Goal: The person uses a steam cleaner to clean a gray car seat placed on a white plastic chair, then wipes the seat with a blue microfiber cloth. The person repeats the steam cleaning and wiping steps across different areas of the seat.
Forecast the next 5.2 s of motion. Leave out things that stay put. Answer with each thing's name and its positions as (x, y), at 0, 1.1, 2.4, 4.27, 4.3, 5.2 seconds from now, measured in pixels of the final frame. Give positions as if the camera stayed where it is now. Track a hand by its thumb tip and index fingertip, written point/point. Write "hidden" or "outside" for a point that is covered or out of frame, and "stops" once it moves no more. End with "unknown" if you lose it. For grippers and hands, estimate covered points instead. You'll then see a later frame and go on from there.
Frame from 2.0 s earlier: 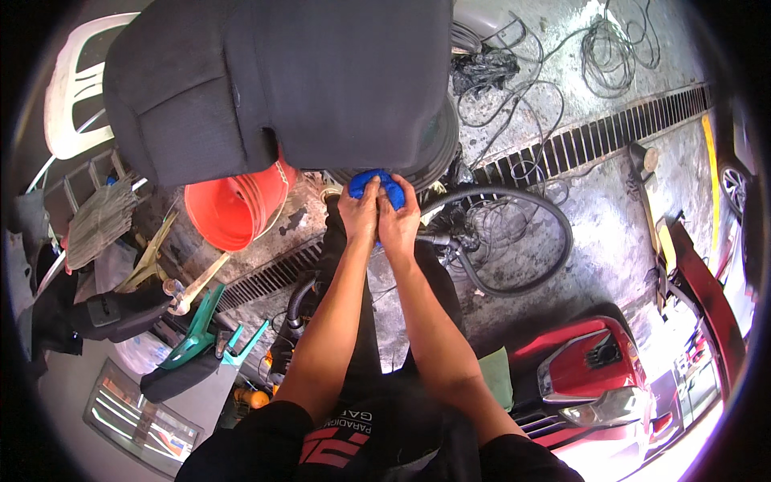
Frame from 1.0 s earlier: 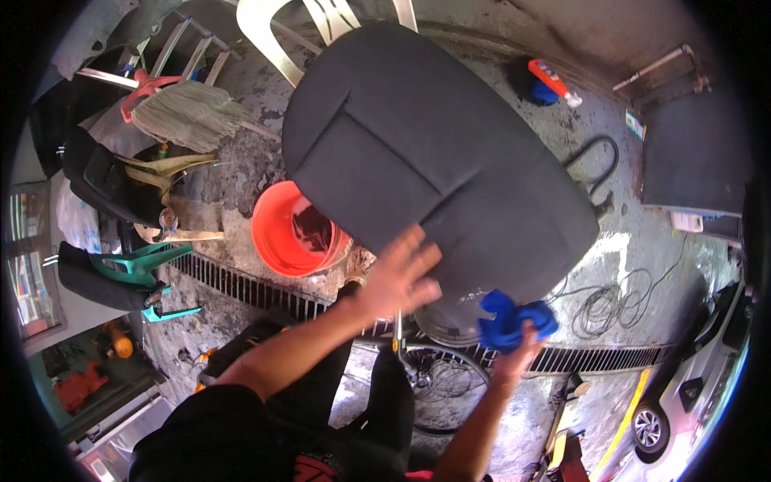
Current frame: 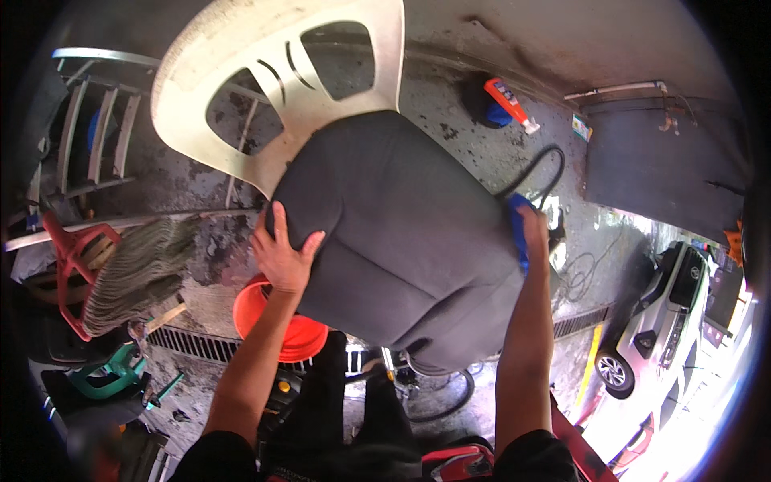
blue microfiber cloth: (520, 229) (460, 238) (342, 288) (364, 178) (366, 172) (533, 286)
left hand: (323, 232)/(279, 201) (321, 230)/(276, 199) (278, 215)/(267, 206) (246, 246)/(271, 223) (243, 246)/(273, 222) (391, 259)/(379, 226)
right hand: (519, 204)/(520, 208) (442, 240)/(461, 223) (316, 287)/(314, 269) (333, 172)/(355, 144) (328, 159)/(349, 135) (535, 279)/(556, 272)

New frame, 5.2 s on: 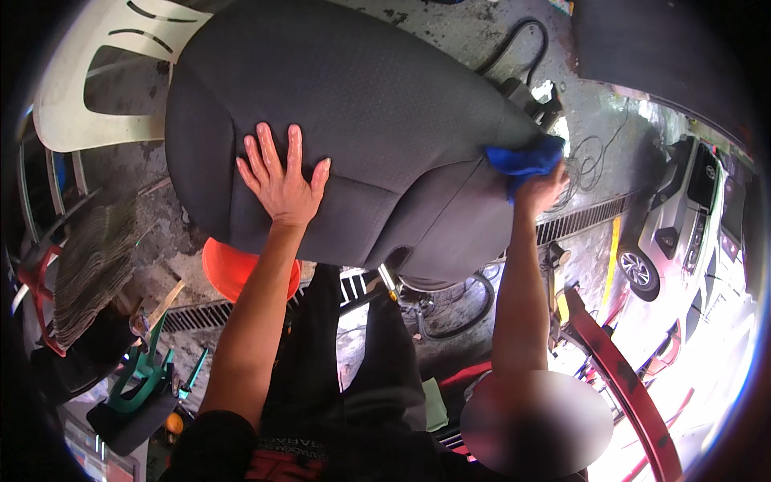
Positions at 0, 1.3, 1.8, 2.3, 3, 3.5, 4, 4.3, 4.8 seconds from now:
blue microfiber cloth: (525, 161) (461, 93) (487, 256) (514, 179) (518, 205) (435, 276) (434, 285) (426, 272) (428, 280)
left hand: (323, 158)/(291, 123) (386, 177)/(359, 145) (370, 166)/(347, 136) (370, 160)/(350, 131) (375, 157)/(353, 126) (378, 161)/(355, 129) (377, 161)/(354, 130) (371, 159)/(346, 129) (373, 164)/(347, 132)
right hand: (526, 152)/(552, 141) (436, 51)/(444, 50) (484, 240)/(491, 226) (497, 188)/(527, 171) (508, 207)/(535, 193) (444, 274)/(456, 264) (454, 276)/(457, 266) (431, 231)/(429, 225) (413, 228)/(410, 223)

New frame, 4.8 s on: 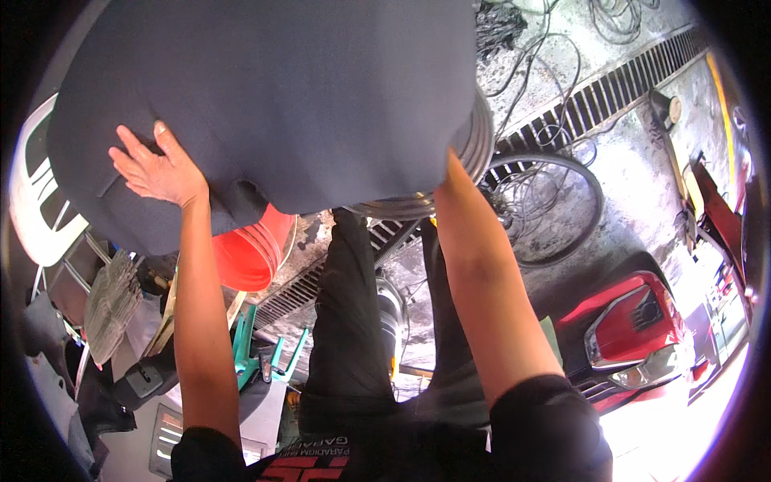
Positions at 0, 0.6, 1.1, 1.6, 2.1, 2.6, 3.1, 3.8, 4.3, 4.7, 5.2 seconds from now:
blue microfiber cloth: (444, 199) (433, 220) (431, 204) (459, 236) (333, 58) outside (223, 42) outside (111, 178) (272, 229) (462, 225)
left hand: (163, 123)/(122, 129) (395, 187)/(409, 179) (417, 181)/(409, 179) (383, 239)/(376, 218) (224, 78)/(185, 48) (197, 87)/(174, 56) (118, 200)/(102, 217) (120, 202)/(114, 205) (116, 223)/(127, 203) (115, 221)/(124, 216) (261, 231)/(271, 237)
right hand: (418, 129)/(421, 125) (454, 233)/(437, 219) (449, 181)/(441, 181) (457, 229)/(478, 159) (296, 108)/(271, 55) unknown

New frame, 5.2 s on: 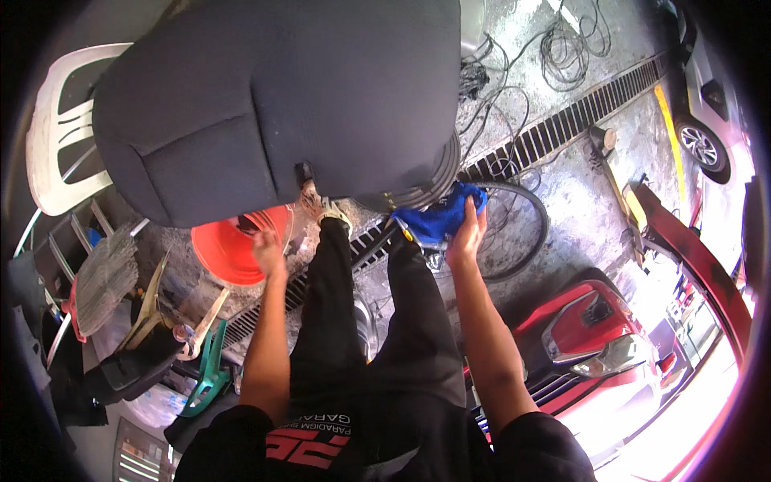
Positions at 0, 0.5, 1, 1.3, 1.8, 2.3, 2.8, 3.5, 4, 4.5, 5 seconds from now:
blue microfiber cloth: (441, 217) (432, 184) (426, 166) hidden hidden hidden hidden hidden hidden hidden hidden
metal cleaner wand with black hose: (402, 225) (402, 225) (399, 227) (396, 245) (376, 267) (319, 278) (309, 279) (344, 213) (332, 226) (325, 228) (312, 273)
left hand: (270, 224)/(274, 233) (383, 209)/(396, 203) (396, 204)/(389, 203) (411, 238)/(403, 243) (377, 253)/(379, 260) (306, 272)/(308, 271) (290, 275)/(293, 272) (309, 363)/(295, 379) (327, 372)/(307, 394) (328, 371)/(307, 393) (294, 336)/(269, 344)
right hand: (471, 200)/(468, 192) (430, 188)/(448, 162) (437, 193)/(451, 167) (440, 283)/(447, 255) (435, 325)/(439, 298) (394, 338)/(387, 310) (383, 333)/(370, 299) (412, 263)/(405, 223) (404, 267)/(395, 231) (394, 263)/(384, 227) (394, 328)/(361, 279)

